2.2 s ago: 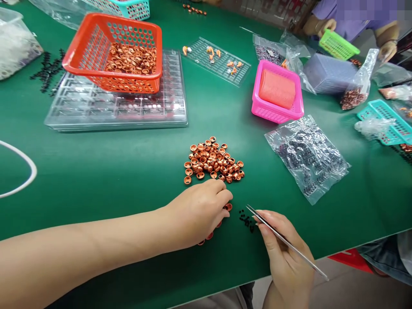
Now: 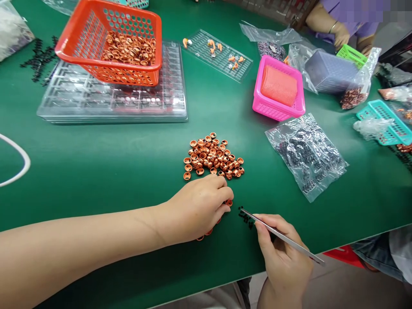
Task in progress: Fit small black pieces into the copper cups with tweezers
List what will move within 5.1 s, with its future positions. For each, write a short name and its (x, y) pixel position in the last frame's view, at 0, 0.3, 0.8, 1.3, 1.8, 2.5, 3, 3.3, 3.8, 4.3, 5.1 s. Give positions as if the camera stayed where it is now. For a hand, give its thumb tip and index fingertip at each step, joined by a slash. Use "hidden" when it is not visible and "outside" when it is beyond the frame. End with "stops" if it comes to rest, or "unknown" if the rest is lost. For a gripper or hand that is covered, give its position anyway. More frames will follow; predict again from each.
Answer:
metal tweezers: (283, 236) (281, 240) (282, 247) (285, 256) (277, 255) (275, 261) (275, 261) (275, 260) (274, 260) (277, 260) (290, 266)
small copper cup: (229, 203) (229, 202) (229, 202) (234, 212) (233, 212) (233, 213) (233, 213) (234, 213) (233, 213) (234, 216) (241, 219)
left hand: (180, 203)/(182, 203) (180, 204)/(182, 202) (180, 205)/(182, 202) (186, 211)/(190, 213) (187, 214)/(191, 214) (188, 212)/(191, 213) (188, 213)/(191, 213) (188, 213)/(191, 213) (189, 213)/(191, 214) (190, 214)/(189, 217) (192, 214)/(195, 216)
right hand: (213, 224)/(215, 221) (211, 226)/(212, 222) (211, 228)/(212, 225) (211, 235)/(213, 233) (207, 236)/(209, 231) (205, 235)/(208, 233) (206, 236)/(209, 232) (206, 236)/(208, 232) (205, 236)/(207, 233) (207, 238)/(209, 234) (212, 237)/(216, 237)

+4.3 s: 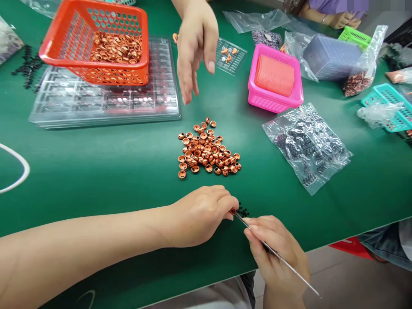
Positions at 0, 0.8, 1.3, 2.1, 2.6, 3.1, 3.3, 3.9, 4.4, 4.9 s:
metal tweezers: (277, 255) (291, 260) (286, 259) (293, 255) (289, 251) (284, 244) (287, 246) (294, 253) (298, 256) (300, 257)
pile of copper cups: (208, 151) (208, 151) (208, 151) (208, 151) (208, 151) (208, 151) (208, 151) (226, 154) (238, 157) (245, 162)
small copper cup: (232, 210) (238, 213) (237, 212) (229, 208) (202, 217) stops
left hand: (187, 210)/(187, 213) (189, 210)/(192, 212) (189, 212)/(192, 212) (178, 209)/(182, 211) (176, 238)/(185, 213) (154, 236)/(157, 237) (148, 198)/(149, 169) (167, 174)/(170, 116) (188, 175)/(200, 130) (187, 164)/(187, 127)
right hand: (206, 234)/(206, 230) (210, 233)/(213, 233) (208, 233)/(209, 231) (211, 233)/(214, 233) (211, 231)/(213, 230) (209, 230)/(209, 225) (209, 231)/(210, 226) (212, 237)/(213, 230) stops

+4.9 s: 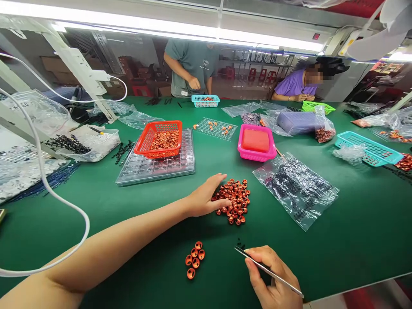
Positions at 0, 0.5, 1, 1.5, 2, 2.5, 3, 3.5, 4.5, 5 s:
metal tweezers: (269, 272) (271, 270) (270, 265) (265, 261) (263, 261) (281, 263) (270, 255) (269, 254) (262, 268) (254, 268)
small copper cup: hidden hidden hidden (214, 209) (213, 208) (213, 222) (220, 232) (218, 230) (218, 236) (217, 236)
left hand: (184, 202)/(182, 176) (193, 193)/(194, 180) (170, 220)/(174, 213) (175, 218)/(176, 212) (175, 218)/(176, 212) (169, 225)/(176, 224) (178, 237)/(185, 239) (178, 236)/(185, 237) (180, 242)/(186, 244) (180, 244)/(186, 246)
right hand: (206, 261)/(204, 256) (206, 260)/(205, 254) (209, 262)/(209, 256) (209, 260)/(208, 253) (208, 261)/(208, 254) (218, 255)/(219, 251) (213, 253)/(212, 249) (215, 253)/(215, 251) (209, 262)/(208, 259) (203, 265)/(200, 257)

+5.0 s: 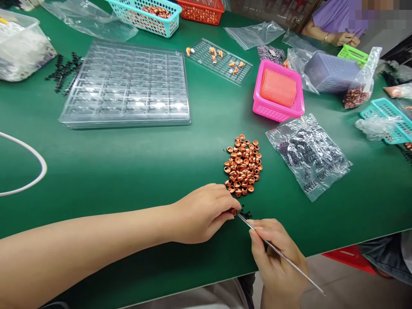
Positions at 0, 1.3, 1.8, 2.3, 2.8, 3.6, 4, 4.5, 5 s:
metal tweezers: (281, 253) (275, 254) (274, 257) (274, 259) (271, 259) (279, 266) (284, 267) (287, 264) (282, 265)
right hand: (208, 234)/(211, 232) (205, 234)/(206, 231) (204, 235)/(206, 232) (204, 236)/(206, 234) (203, 236)/(203, 234) (205, 238)/(206, 237) (208, 237)/(211, 238) (213, 239)/(219, 240) (209, 240)/(213, 240)

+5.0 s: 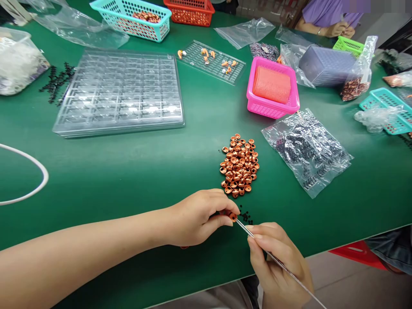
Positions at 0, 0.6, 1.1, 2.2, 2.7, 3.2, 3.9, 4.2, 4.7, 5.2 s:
metal tweezers: (282, 265) (281, 264) (279, 262) hidden hidden hidden (299, 262) (307, 258) (304, 244) (306, 248)
small copper cup: (233, 217) (232, 217) (230, 217) (238, 224) (236, 222) (205, 222) (197, 232) stops
small copper cup: hidden hidden hidden hidden hidden hidden (229, 190) (229, 191) (232, 209) (231, 210)
left hand: (186, 219)/(193, 221) (186, 219)/(193, 222) (184, 218)/(191, 224) (188, 224)/(196, 225) (186, 223)/(195, 225) (160, 241)/(157, 232) (178, 193)/(179, 192) (180, 195)/(181, 200) (182, 210)/(188, 211) (184, 213)/(192, 210)

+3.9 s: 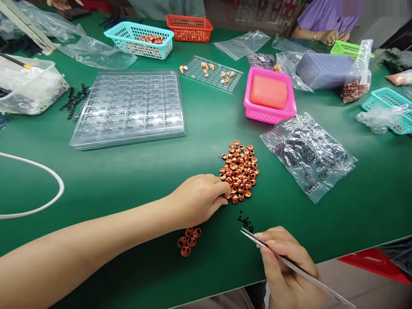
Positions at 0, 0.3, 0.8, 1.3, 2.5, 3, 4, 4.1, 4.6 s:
metal tweezers: (298, 269) (307, 265) (304, 250) (307, 254) (297, 246) (295, 246) (274, 236) (266, 223) (268, 222)
small copper cup: (228, 195) (228, 196) (230, 214) (230, 215) (231, 213) (232, 213) (234, 200) (232, 195) (232, 193)
left hand: (178, 198)/(179, 198) (179, 201)/(180, 206) (182, 216)/(188, 216) (183, 218)/(191, 215) (185, 217)/(191, 215) (185, 217)/(192, 214) (184, 205)/(189, 201) (182, 201)/(187, 196) (182, 200)/(186, 197)
right hand: (220, 247)/(224, 248) (227, 241)/(231, 242) (224, 233)/(227, 233) (227, 236)/(230, 238) (223, 235)/(223, 232) (221, 234)/(221, 231) (213, 231)/(205, 216) (201, 223)/(200, 210) (204, 223)/(204, 227)

